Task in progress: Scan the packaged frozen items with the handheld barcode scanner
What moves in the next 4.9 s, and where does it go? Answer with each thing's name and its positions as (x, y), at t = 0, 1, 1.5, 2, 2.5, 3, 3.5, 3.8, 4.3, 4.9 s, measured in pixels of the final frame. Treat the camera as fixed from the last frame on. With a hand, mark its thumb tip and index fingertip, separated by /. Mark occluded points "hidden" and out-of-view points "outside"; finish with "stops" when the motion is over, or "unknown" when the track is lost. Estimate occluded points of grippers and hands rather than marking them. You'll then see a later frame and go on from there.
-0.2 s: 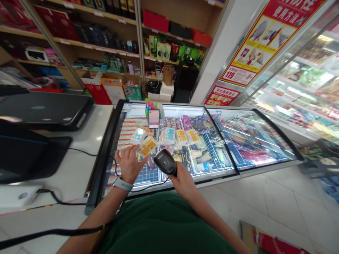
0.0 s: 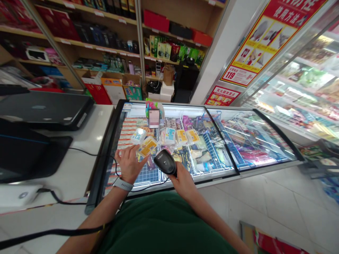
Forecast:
black handheld barcode scanner: (166, 163) (169, 163) (179, 161) (183, 163) (175, 165) (165, 166) (165, 167) (172, 165) (185, 165) (193, 167)
clear box with yellow label: (148, 147) (138, 134) stops
clear box with red label: hidden (163, 152) (163, 152) (166, 154) (155, 151) (146, 150) (147, 149) (135, 144) (126, 138) (128, 138)
left hand: (146, 155)/(139, 146) (140, 138)/(130, 135) (152, 148)/(144, 139) (163, 161)/(160, 152) (153, 159)/(148, 149) (146, 157)/(140, 148) (147, 157)/(140, 148) (137, 152)/(127, 145) (131, 143)/(121, 142) (160, 159)/(155, 151)
right hand: (170, 174)/(170, 167) (174, 173)/(174, 169) (181, 170)/(182, 166) (185, 172)/(186, 168) (178, 174)/(179, 171) (169, 176)/(170, 171) (169, 177)/(170, 171) (175, 175)/(175, 170) (188, 174)/(189, 172) (194, 176)/(195, 173)

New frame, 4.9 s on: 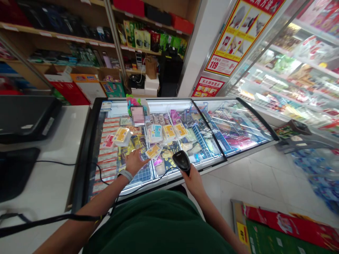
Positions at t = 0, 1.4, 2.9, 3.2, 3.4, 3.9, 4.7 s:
black handheld barcode scanner: (182, 162) (153, 167) (177, 164) (180, 163) (181, 163) (179, 165) (150, 167)
clear box with yellow label: (153, 152) (137, 152) (107, 140) stops
clear box with purple label: hidden (155, 151) (155, 151) (155, 151) (155, 151) (156, 153) (128, 154)
left hand: (149, 158)/(142, 150) (136, 160)/(131, 151) (115, 145)/(107, 146) unknown
right hand: (183, 170)/(184, 167) (158, 178)/(158, 172) (178, 173)/(179, 170) (181, 173)/(182, 170) (183, 172)/(183, 168) (180, 174)/(181, 171) (156, 178)/(157, 172)

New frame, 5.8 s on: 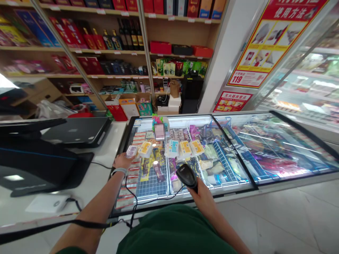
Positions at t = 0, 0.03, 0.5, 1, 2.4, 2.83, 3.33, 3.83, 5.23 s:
black handheld barcode scanner: (187, 176) (187, 177) (195, 176) (207, 172) (186, 173) stops
clear box with blue label: (174, 147) (174, 147) (174, 147) (174, 147) (166, 157) (166, 157) (131, 148) (135, 151) (137, 153)
clear box with purple label: hidden hidden hidden hidden (175, 148) (175, 148) (175, 148) (175, 148) (167, 152)
left hand: (136, 156)/(127, 154) (136, 155)/(127, 153) (146, 156)/(140, 152) (181, 154)/(168, 147) (165, 166)/(160, 153) (165, 166)/(160, 153) (136, 153)/(127, 151) (138, 154)/(126, 150) (166, 160)/(161, 150)
right hand: (190, 186)/(190, 182) (190, 186)/(190, 182) (198, 187)/(198, 182) (208, 181)/(208, 178) (189, 184)/(190, 178) (189, 183)/(189, 178) (190, 182)/(191, 178) (190, 182)/(192, 179) (189, 182)/(190, 176)

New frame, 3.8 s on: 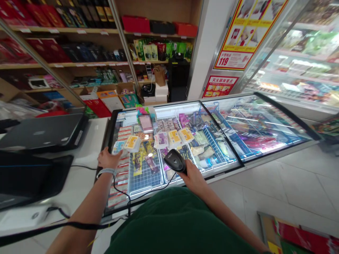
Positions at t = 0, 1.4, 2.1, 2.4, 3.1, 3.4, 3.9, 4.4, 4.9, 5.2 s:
black handheld barcode scanner: (175, 162) (174, 161) (167, 164) (168, 163) (170, 162) (171, 162) (176, 161) (181, 161) (179, 160) (178, 160)
clear box with purple label: (162, 139) (152, 144) (151, 145) (151, 146) (115, 144) (115, 146) (117, 148) stops
left hand: (122, 150)/(108, 147) (153, 153)/(146, 143) (151, 155)/(143, 144) (150, 155)/(143, 145) (121, 150)/(109, 148) unknown
right hand: (179, 171)/(181, 168) (178, 171)/(179, 165) (174, 174)/(173, 169) (174, 173)/(173, 167) (174, 171)/(174, 166) (175, 171)/(176, 166) (180, 170)/(181, 166) stops

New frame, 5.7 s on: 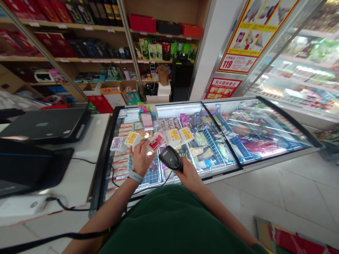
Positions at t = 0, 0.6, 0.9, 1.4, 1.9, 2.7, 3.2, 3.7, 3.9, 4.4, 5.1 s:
black handheld barcode scanner: (171, 159) (171, 158) (172, 159) (171, 159) (172, 159) (182, 158) (182, 158) (179, 158) (174, 157) (164, 160) (164, 160)
clear box with red label: (156, 143) (156, 143) (147, 141) (130, 142) (114, 142) stops
clear box with red label: (161, 135) (161, 135) (161, 135) (161, 135) (161, 135) (161, 135) (160, 138) (150, 141) (144, 144) (136, 149) (137, 148)
left hand: (155, 151)/(149, 142) (155, 151)/(149, 142) (148, 150)/(139, 142) unknown
right hand: (174, 168)/(176, 164) (174, 168)/(176, 164) (174, 168)/(175, 163) (174, 168)/(174, 163) (175, 168)/(176, 164) (184, 167)/(186, 164) (184, 168)/(186, 165) (181, 167)/(182, 163) (176, 167)/(177, 161) (168, 171)/(168, 164) (168, 171)/(168, 165)

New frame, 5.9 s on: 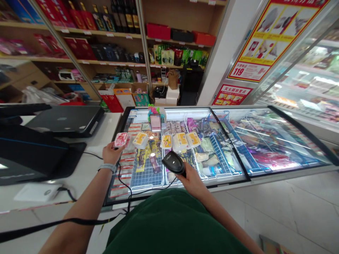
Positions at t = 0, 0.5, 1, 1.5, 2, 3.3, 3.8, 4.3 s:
black handheld barcode scanner: (174, 163) (176, 163) (186, 164) (187, 164) (183, 164) (174, 165) stops
clear box with yellow label: (167, 142) (167, 142) (167, 142) (167, 141) hidden (150, 152) (147, 149) (120, 138)
left hand: (125, 146)/(119, 145) (131, 143)/(118, 138) (173, 148)/(159, 143) (172, 147)/(161, 143) unknown
right hand: (177, 174)/(177, 168) (179, 174)/(180, 169) (189, 175)/(190, 170) (189, 174)/(190, 170) (185, 173)/(186, 169) (176, 175)/(178, 171) stops

